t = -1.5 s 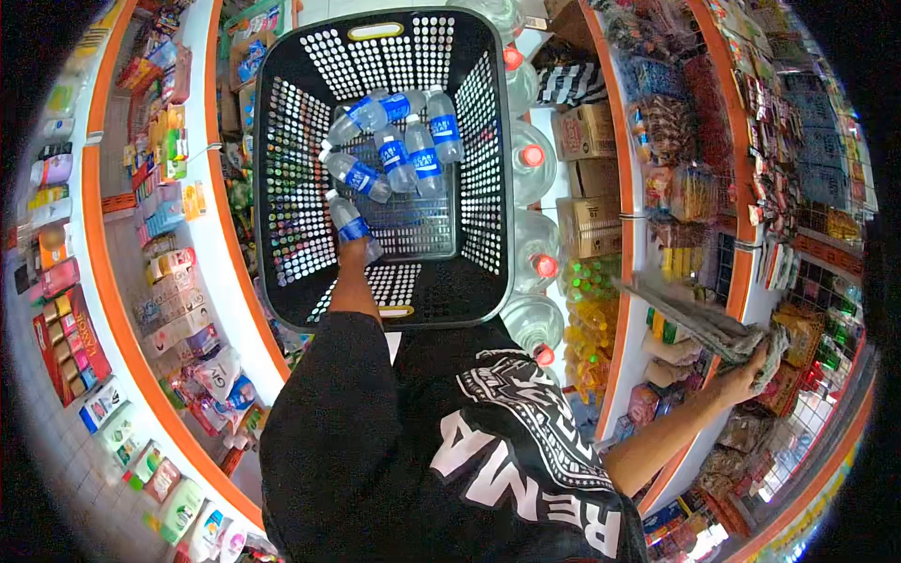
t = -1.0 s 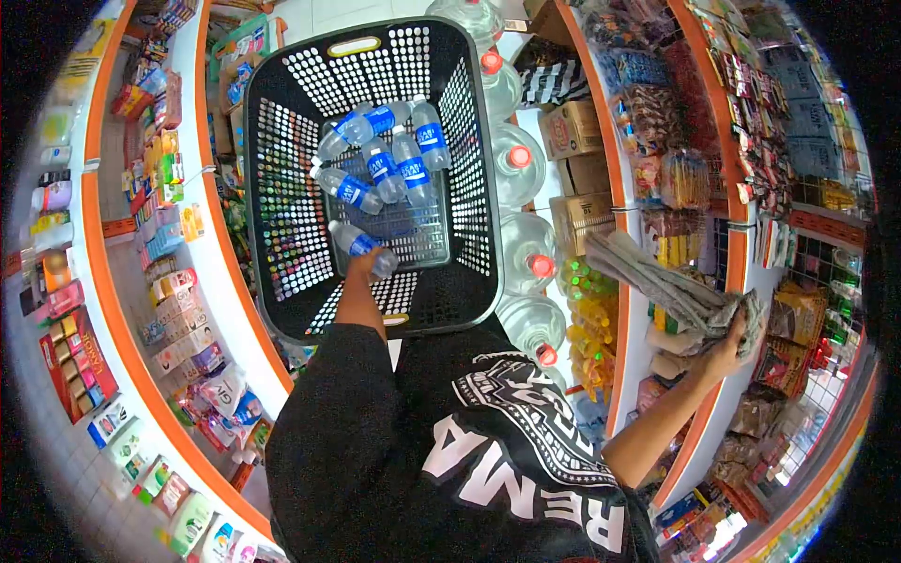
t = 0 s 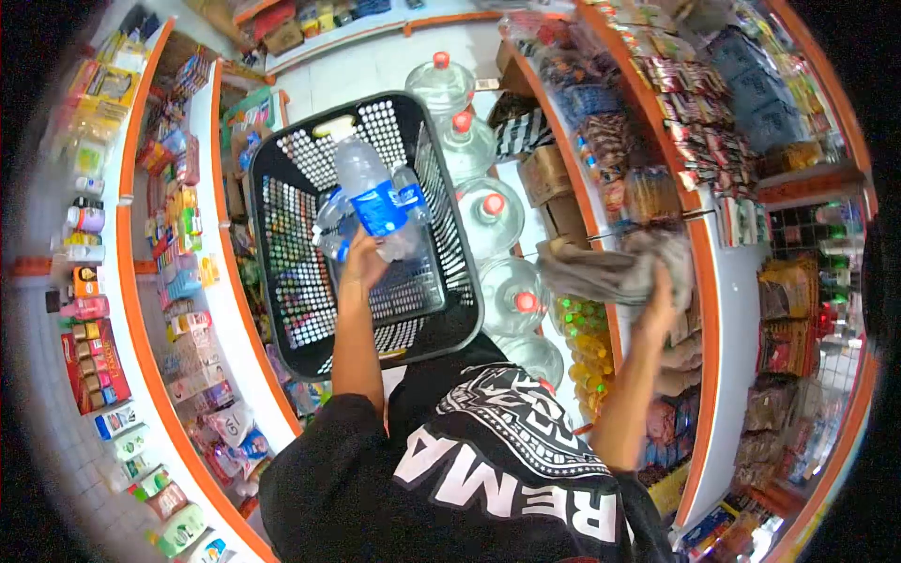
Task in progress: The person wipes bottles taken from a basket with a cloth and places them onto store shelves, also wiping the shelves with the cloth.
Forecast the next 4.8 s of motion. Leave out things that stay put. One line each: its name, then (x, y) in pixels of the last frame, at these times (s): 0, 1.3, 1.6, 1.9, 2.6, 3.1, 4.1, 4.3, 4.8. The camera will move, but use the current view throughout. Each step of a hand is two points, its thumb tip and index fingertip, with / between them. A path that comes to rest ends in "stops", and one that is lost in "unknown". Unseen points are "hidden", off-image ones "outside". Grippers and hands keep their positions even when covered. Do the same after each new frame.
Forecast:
grey cloth: (622, 272) (717, 393) (750, 415) (805, 507) (804, 497) stops
clear bottle with blue label: (374, 201) (676, 371) (711, 374) hidden hidden hidden hidden hidden hidden
left hand: (376, 238)/(383, 209) (619, 388)/(672, 336) (659, 383)/(714, 333) unknown
right hand: (656, 262)/(665, 246) (740, 368)/(744, 358) (772, 408)/(786, 403) unknown

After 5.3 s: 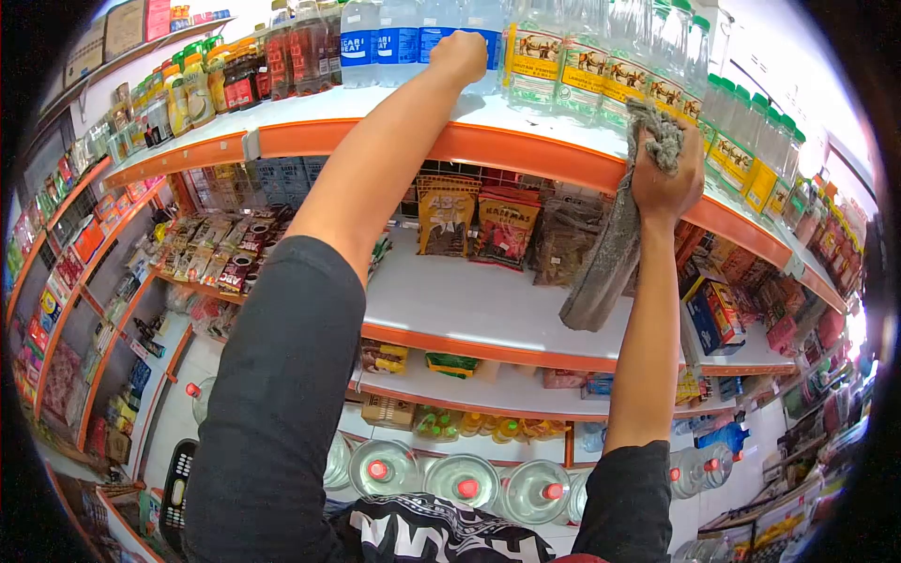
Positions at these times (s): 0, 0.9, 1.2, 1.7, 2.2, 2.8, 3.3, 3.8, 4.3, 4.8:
grey cloth: (621, 218) (620, 219) (619, 222) (615, 238) (425, 323) (273, 460) (282, 467) (286, 485) (295, 460) (343, 439)
clear bottle with blue label: (262, 529) (262, 529) (262, 529) (262, 529) (262, 529) (265, 528) (281, 536) (237, 517) (289, 476) (327, 464)
left hand: (475, 63)/(473, 56) (479, 69)/(503, 61) (471, 89)/(484, 79) (150, 251)/(149, 230) (268, 537)/(265, 542) (270, 528)/(262, 539) (283, 537)/(293, 533) (250, 537)/(248, 512) (314, 511)/(274, 462) (335, 496)/(306, 442)
right hand: (648, 128)/(673, 120) (647, 128)/(673, 122) (649, 129)/(673, 120) (652, 129)/(675, 117) (409, 245)/(412, 214) (261, 435)/(262, 421) (274, 446)/(275, 433) (268, 459)/(266, 441) (278, 443)/(277, 417) (320, 424)/(318, 408)

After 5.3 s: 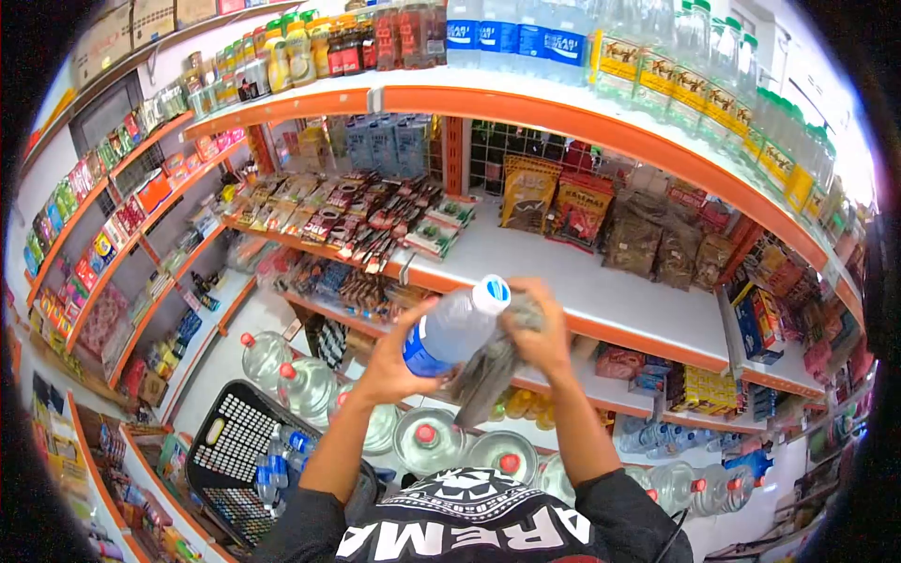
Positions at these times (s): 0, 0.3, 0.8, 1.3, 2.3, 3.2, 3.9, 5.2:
grey cloth: (496, 359) (657, 223) (661, 196) (668, 193) hidden (658, 226) (555, 267) (335, 372)
clear bottle with blue label: (450, 332) (428, 105) (537, 34) (558, 41) (570, 47) stops
clear bottle with blue label: hidden hidden hidden hidden hidden hidden (304, 510) (299, 408)
left hand: (444, 380)/(432, 306) (468, 153)/(422, 101) (569, 43)/(529, 22) (582, 60)/(535, 37) (588, 83)/(549, 68) (236, 263)/(223, 256) (313, 507)/(313, 516) (327, 439)/(304, 403)
right hand: (505, 306)/(511, 285) (695, 149)/(713, 137) (682, 121)/(704, 113) (684, 122)/(703, 116) unknown

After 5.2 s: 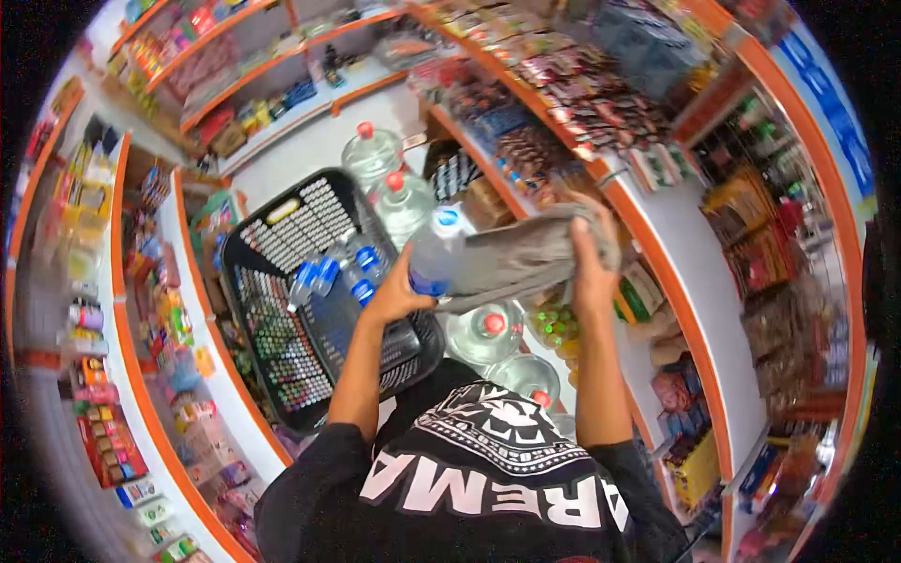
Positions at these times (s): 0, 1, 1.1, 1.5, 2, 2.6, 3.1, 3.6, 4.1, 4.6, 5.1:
grey cloth: (528, 256) (828, 348) (842, 355) (841, 349) (844, 347) (832, 352) (834, 348) (835, 344) (821, 352) (811, 359) (623, 252)
left hand: (432, 299)/(428, 245) (840, 259)/(846, 158) unknown

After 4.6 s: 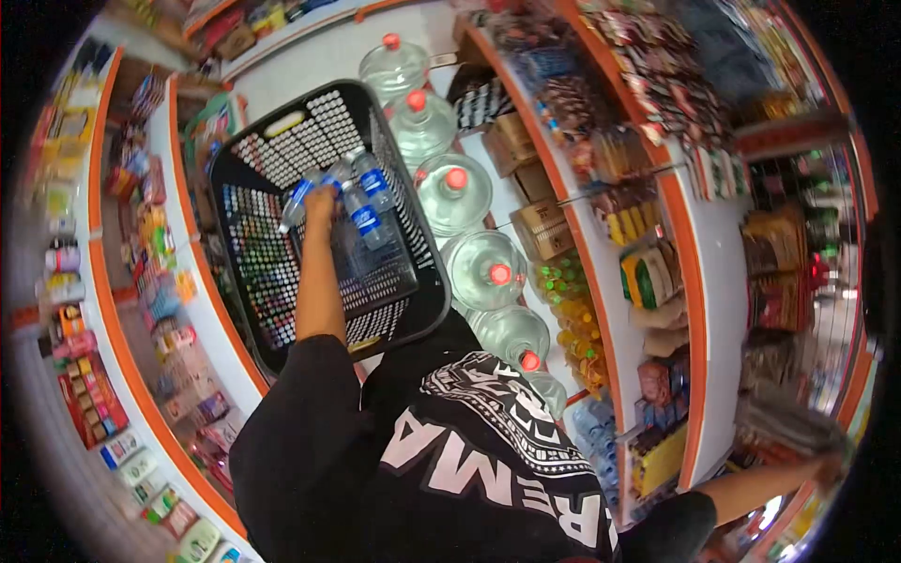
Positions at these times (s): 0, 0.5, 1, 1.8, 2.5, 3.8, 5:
grey cloth: (791, 422) (668, 258) (674, 296) (635, 289) (712, 363) (827, 424) (822, 421)
clear bottle with blue label: (365, 218) (363, 214) (356, 213) (536, 264) (650, 306) hidden hidden
left hand: (333, 187)/(333, 192) (382, 224)/(353, 226) (369, 234)/(362, 218) (510, 294)/(523, 219) (602, 343)/(651, 261) unknown

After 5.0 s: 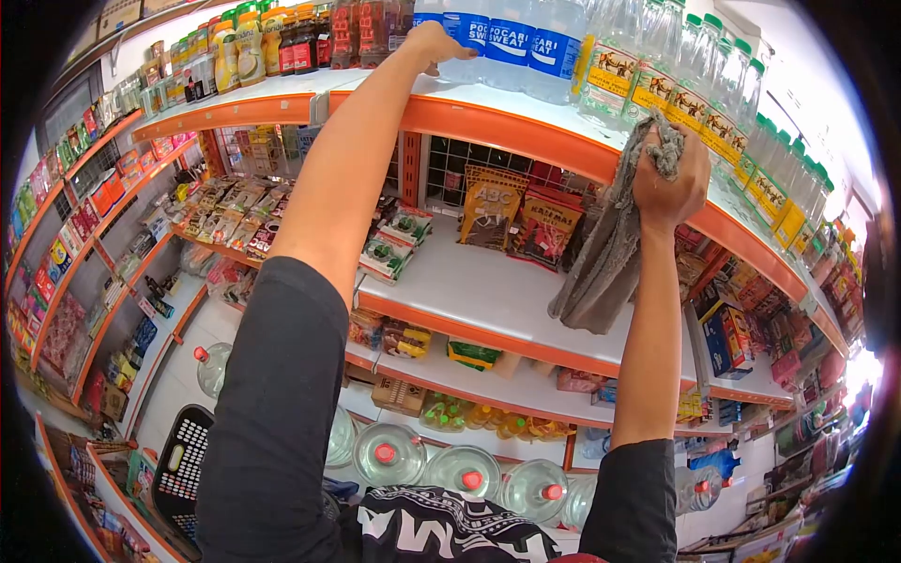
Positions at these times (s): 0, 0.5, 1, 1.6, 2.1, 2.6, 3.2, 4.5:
grey cloth: (611, 228) (609, 226) (611, 230) (619, 255) (621, 270) (657, 234) (650, 237) (407, 391)
clear bottle with blue label: (254, 462) (254, 462) (254, 462) (254, 462) (254, 462) (248, 459) (214, 478) (305, 406)
left hand: (480, 57)/(451, 49) (481, 59)/(435, 41) (484, 73)/(438, 38) (160, 327)/(147, 317) (263, 515)/(265, 517) (272, 459)/(267, 474) (231, 494)/(238, 481) (337, 418)/(304, 371)
right hand: (655, 131)/(674, 127) (655, 130)/(674, 127) (656, 131)/(675, 126) (656, 130)/(678, 125) (647, 117)/(663, 131) (703, 114)/(715, 127) (700, 120)/(718, 122) (436, 315)/(426, 301)

